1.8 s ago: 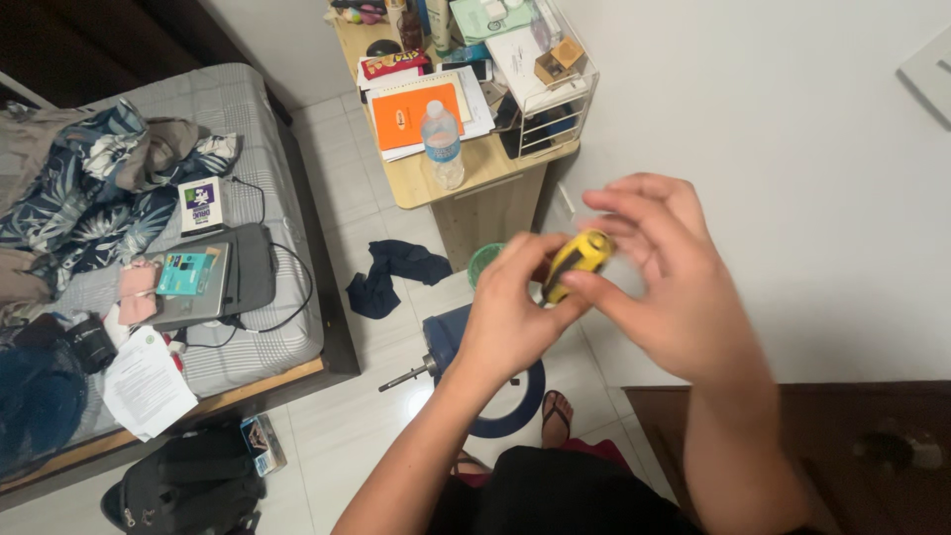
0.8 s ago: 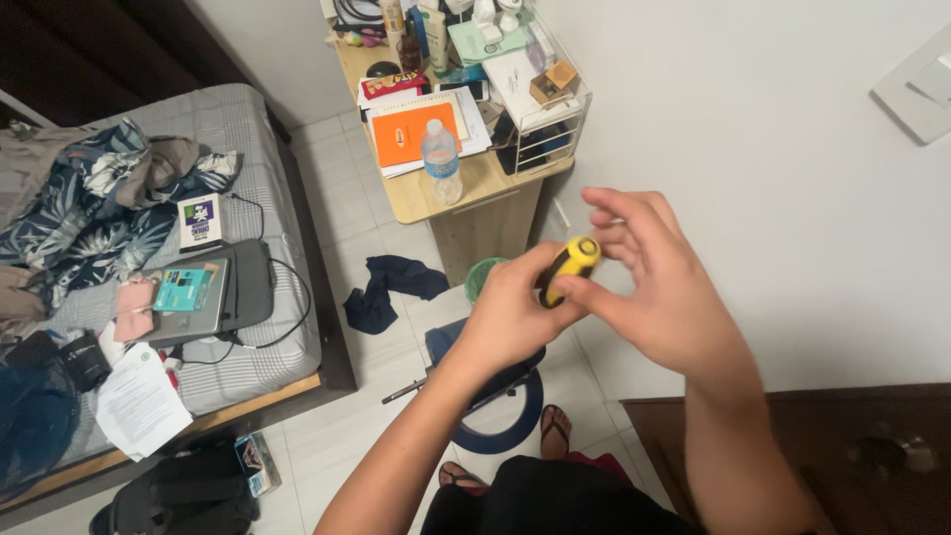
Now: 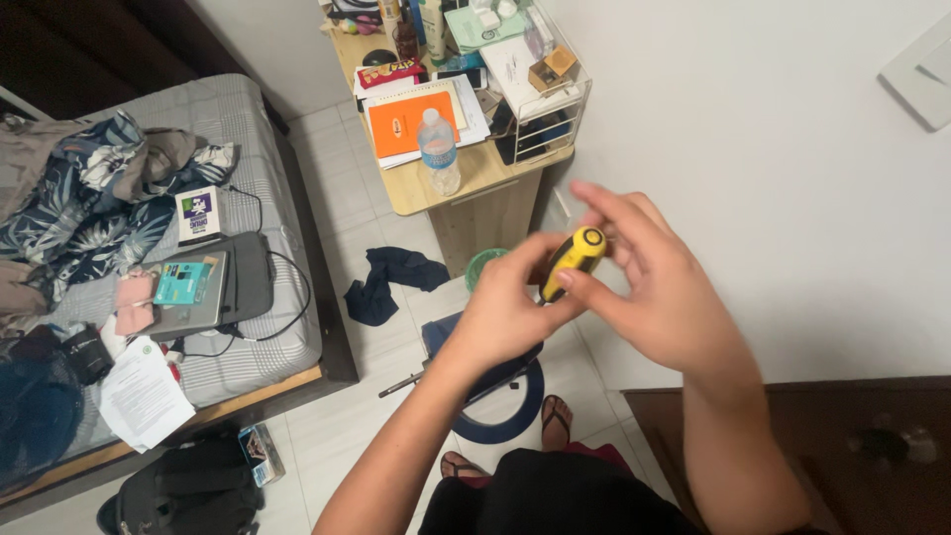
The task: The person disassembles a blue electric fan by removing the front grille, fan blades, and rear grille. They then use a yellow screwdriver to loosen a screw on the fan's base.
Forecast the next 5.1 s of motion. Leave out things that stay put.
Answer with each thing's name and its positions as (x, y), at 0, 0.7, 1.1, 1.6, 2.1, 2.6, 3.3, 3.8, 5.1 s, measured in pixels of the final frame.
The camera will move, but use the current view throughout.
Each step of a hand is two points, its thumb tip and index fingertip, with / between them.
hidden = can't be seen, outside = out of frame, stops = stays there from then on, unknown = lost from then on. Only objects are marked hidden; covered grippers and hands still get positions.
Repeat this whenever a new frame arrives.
yellow and black screwdriver: (566, 270) (559, 264) (565, 266) (576, 263) (553, 271) (565, 270) (550, 254) (576, 253) (570, 269)
left hand: (584, 296)/(576, 244) (579, 287)/(560, 194) (565, 310)/(549, 239) (573, 283)/(554, 200) (562, 292)/(547, 233) (499, 313)/(507, 263) (559, 277)/(541, 220) (527, 321)/(572, 309) (599, 286)/(570, 217)
right hand: (567, 287)/(567, 197) (592, 274)/(591, 182) (645, 217)/(577, 166) (660, 189)/(568, 142) (651, 188)/(579, 155) (663, 194)/(564, 154) (644, 169)/(593, 154) (666, 182)/(568, 152) (580, 278)/(572, 211)

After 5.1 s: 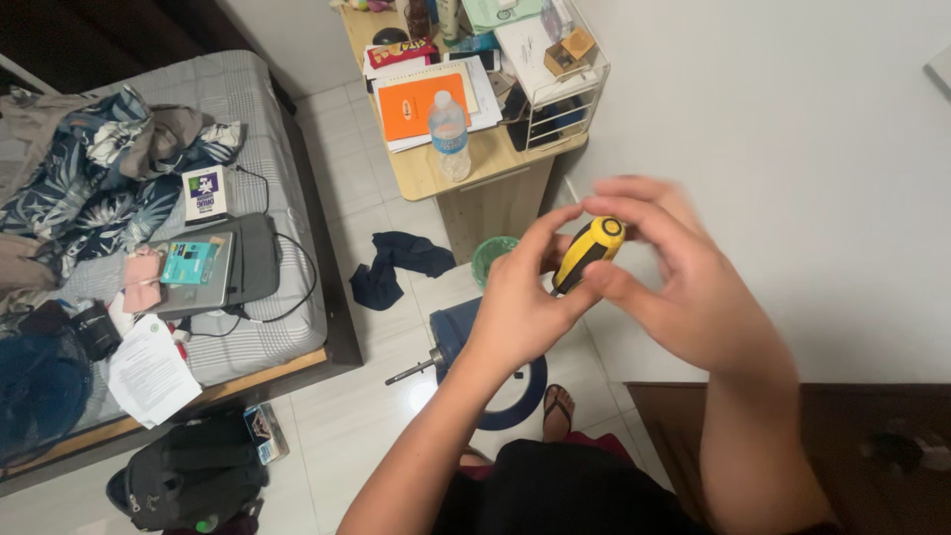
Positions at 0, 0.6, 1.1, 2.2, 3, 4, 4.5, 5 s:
yellow and black screwdriver: (581, 262) (584, 265) (589, 262) (594, 257) (482, 253) (479, 316) (480, 316) (490, 354)
small black fan knob: hidden hidden hidden hidden (526, 321) (527, 311) (552, 300) hidden
left hand: (610, 280)/(582, 206) (612, 288)/(600, 263) (613, 286)/(598, 259) (609, 288)/(598, 237) (505, 268)/(484, 224) (480, 331)/(474, 309) (480, 332)/(472, 310) (516, 378)/(502, 333)
right hand: (591, 271)/(586, 200) (602, 281)/(580, 201) (618, 270)/(607, 179) (617, 257)/(613, 170) (522, 339)/(522, 314) (530, 313)/(524, 295) (565, 289)/(547, 289) (541, 337)/(519, 337)

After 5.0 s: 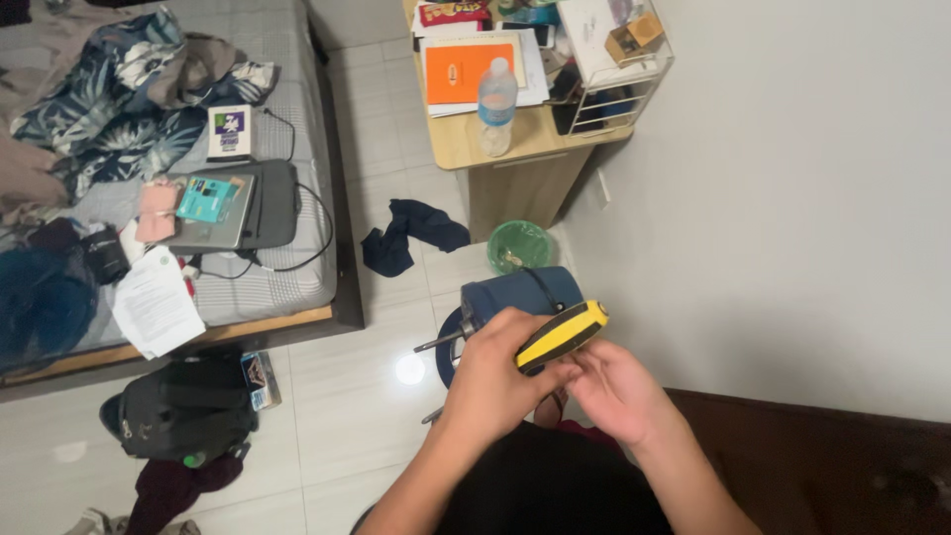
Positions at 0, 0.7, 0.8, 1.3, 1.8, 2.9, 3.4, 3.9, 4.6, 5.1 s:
yellow and black screwdriver: (544, 346) (380, 421) (364, 418) (354, 441) (381, 431) (281, 419) (192, 371) (100, 284) (73, 283) (111, 314)
small black fan knob: hidden hidden hidden (408, 419) (421, 411) (315, 395) (232, 346) (164, 249) (181, 257) hidden
left hand: (569, 375)/(559, 326) (393, 425)/(385, 386) (388, 425)/(366, 375) (391, 429)/(372, 386) (396, 411)/(408, 387) (290, 399)/(308, 390) (207, 344)/(223, 336) (135, 261)/(111, 251) (82, 266)/(96, 268) (119, 303)/(131, 309)
right hand: (581, 336)/(558, 332) (425, 394)/(404, 393) (424, 397)/(405, 389) (436, 407)/(415, 403) (448, 425)/(425, 402) (333, 404)/(314, 385) (250, 350)/(235, 337) (176, 247)/(165, 240) (193, 254)/(190, 253) (259, 263)/(264, 267)

